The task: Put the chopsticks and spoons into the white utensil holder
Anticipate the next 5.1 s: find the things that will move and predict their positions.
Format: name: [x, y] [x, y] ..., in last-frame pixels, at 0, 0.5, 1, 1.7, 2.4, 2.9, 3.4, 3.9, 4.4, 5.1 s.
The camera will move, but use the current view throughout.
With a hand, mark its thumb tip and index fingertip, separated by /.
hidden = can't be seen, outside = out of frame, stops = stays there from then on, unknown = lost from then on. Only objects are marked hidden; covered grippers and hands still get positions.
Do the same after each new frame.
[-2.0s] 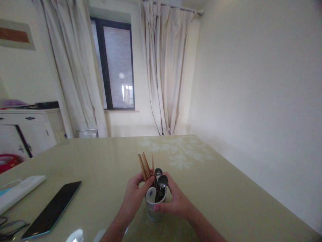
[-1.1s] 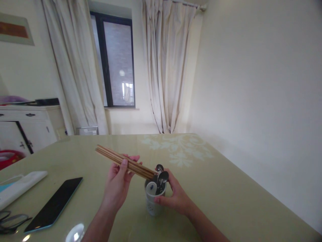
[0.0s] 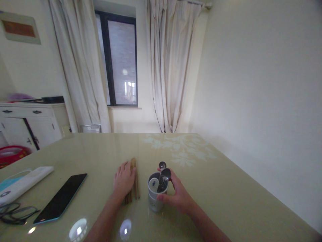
white utensil holder: [157, 193] [161, 186] [160, 186] [159, 189] [163, 189] stops
white ceramic spoon: [154, 184] [154, 184] [154, 184] [138, 169] [130, 167] [131, 170] stops
large metal spoon: [165, 177] [165, 177] [165, 177] [165, 177] [171, 172] [155, 155] [123, 160] [125, 166] [123, 173] [123, 173]
small metal spoon: [162, 169] [162, 169] [162, 169] [162, 169] [162, 169] [162, 169] [156, 168] [165, 155] [143, 152] [136, 163]
bunch of wooden chopsticks: [133, 180] [138, 165] [139, 162] [144, 166] stops
left hand: [133, 168]/[132, 162] [140, 178]/[142, 170] [142, 175]/[144, 171] [130, 158]/[131, 157] [128, 166]/[129, 164] [140, 171]/[144, 161] [117, 166]/[120, 168] [120, 170]/[121, 170] [140, 163]/[143, 164] [130, 170]/[132, 172]
right hand: [158, 199]/[159, 171] [159, 188]/[163, 165] [159, 191]/[161, 167] [157, 195]/[159, 168] [174, 170]/[172, 175] [153, 147]/[150, 150] [154, 166]/[152, 156] [172, 137]/[171, 140] [150, 153]/[149, 147] [164, 193]/[163, 167]

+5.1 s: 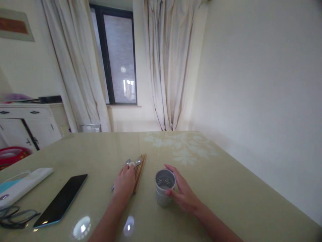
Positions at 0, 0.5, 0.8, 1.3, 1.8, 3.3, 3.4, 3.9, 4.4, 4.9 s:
white utensil holder: [165, 188] [166, 182] [168, 181] [165, 180] [155, 173] [171, 189] [171, 190] [173, 193] stops
wooden chopstick: hidden hidden hidden hidden hidden hidden hidden [153, 170] [171, 169] [184, 168]
wooden chopstick: hidden hidden hidden hidden hidden hidden hidden [160, 182] [160, 182] [153, 172]
left hand: [132, 169]/[134, 170] [141, 174]/[145, 166] [140, 176]/[145, 167] [137, 173]/[137, 165] [137, 173]/[142, 164] [141, 173]/[143, 172] [141, 174]/[142, 175] [146, 174]/[146, 177] [160, 179]/[166, 174] [144, 176]/[144, 176]
right hand: [166, 192]/[165, 166] [160, 191]/[167, 162] [163, 195]/[167, 165] [161, 196]/[162, 169] [152, 185]/[156, 169] [169, 209]/[165, 180] [169, 209]/[164, 180] [180, 200]/[168, 167] [171, 168]/[167, 168] [188, 159]/[182, 157]

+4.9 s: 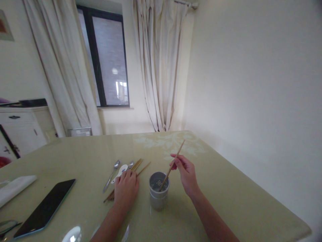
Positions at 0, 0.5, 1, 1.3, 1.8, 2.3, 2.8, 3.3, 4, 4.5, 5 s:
wooden chopstick: [172, 165] [164, 168] [167, 169] [167, 169] [167, 168] [165, 168] [163, 168] [161, 168] [161, 168] [161, 168] hidden
wooden chopstick: [141, 171] [152, 165] [180, 157] [186, 159] [168, 167] [166, 167] [164, 168] [162, 168] [162, 168] [162, 168] hidden
wooden chopstick: hidden hidden hidden hidden hidden hidden [137, 168] [138, 168] [192, 154] [169, 166] hidden
left hand: [135, 177]/[135, 177] [146, 175]/[150, 169] [146, 173]/[151, 168] [150, 172]/[154, 169] [150, 173]/[154, 170] [133, 171]/[134, 173] [129, 175]/[128, 177] [133, 174]/[132, 177] [127, 172]/[128, 171] [127, 174]/[126, 177] [143, 173]/[143, 176]
right hand: [175, 157]/[171, 156] [163, 165]/[160, 166] [184, 154]/[181, 156] [192, 153]/[190, 154] [167, 166]/[169, 175] [165, 166]/[164, 171] [162, 166]/[162, 172] [165, 162]/[161, 170] [199, 149]/[195, 151] [169, 160]/[168, 165] [166, 162]/[163, 172]

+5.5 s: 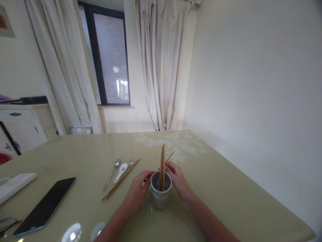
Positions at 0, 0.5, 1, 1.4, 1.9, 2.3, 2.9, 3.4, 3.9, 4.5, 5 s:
wooden chopstick: [158, 169] [188, 156] [167, 167] hidden hidden hidden hidden hidden hidden hidden hidden
wooden chopstick: hidden hidden hidden [145, 175] [158, 171] [181, 157] [177, 164] [169, 166] [170, 167] [170, 167] hidden
wooden chopstick: hidden hidden hidden [120, 183] [120, 183] [120, 183] [132, 168] [139, 166] [150, 179] [192, 159] [174, 166]
left hand: [153, 176]/[157, 174] [126, 172]/[127, 173] [126, 174]/[126, 176] [138, 178]/[139, 180] [152, 177]/[154, 180] [132, 171]/[134, 170] [124, 173]/[124, 174] [132, 172]/[132, 174] [152, 180]/[155, 179] [153, 179]/[158, 175] [154, 182]/[159, 182]
right hand: [163, 164]/[162, 169] [195, 151]/[192, 152] [166, 165]/[166, 168] [167, 161]/[167, 171] [159, 170]/[158, 172] [184, 152]/[183, 152] [179, 157]/[175, 151] [170, 161]/[169, 165] [159, 170]/[158, 174] [201, 151]/[198, 151] [173, 161]/[173, 163]

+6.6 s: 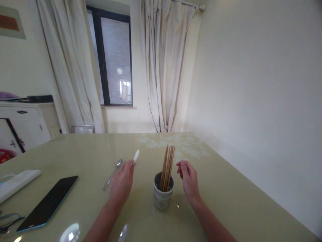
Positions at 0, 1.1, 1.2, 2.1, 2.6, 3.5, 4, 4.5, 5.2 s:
white ceramic spoon: [135, 158] [167, 181] [167, 181] [167, 184] stops
large metal spoon: [113, 174] [113, 174] [113, 174] [119, 164] [126, 160] [170, 166] [168, 169] [165, 173] [183, 150]
small metal spoon: hidden [132, 169] [136, 166] [175, 164] [166, 169] [160, 163] stops
left hand: [132, 165]/[134, 165] [125, 173]/[124, 176] [128, 172]/[128, 176] [118, 167]/[118, 163] [121, 167]/[121, 170] [157, 186]/[155, 168] [163, 194]/[155, 169] [163, 195]/[156, 168] [164, 202]/[160, 172]
right hand: [182, 161]/[177, 167] [169, 175]/[167, 168] [168, 175]/[167, 168] [183, 150]/[179, 151] [167, 163]/[165, 164] [183, 157]/[180, 156] [171, 163]/[169, 161] [167, 166]/[163, 163] [172, 162]/[171, 159]

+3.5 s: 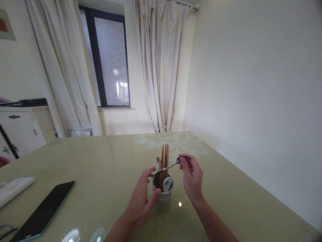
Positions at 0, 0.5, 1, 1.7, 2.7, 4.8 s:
white utensil holder: [163, 193] [163, 193] [164, 192] [163, 191] [187, 163] [185, 165]
large metal spoon: [170, 167] [168, 170] [165, 173] [183, 150] stops
left hand: [158, 188]/[154, 169] [164, 196]/[155, 170] [164, 197]/[156, 169] [165, 204]/[160, 173] [149, 182]/[148, 175] [149, 180]/[151, 172]
right hand: [182, 157]/[179, 156] [170, 163]/[168, 161] [167, 166]/[163, 164] [172, 163]/[170, 159] [182, 159]/[190, 153] [179, 161]/[188, 154]

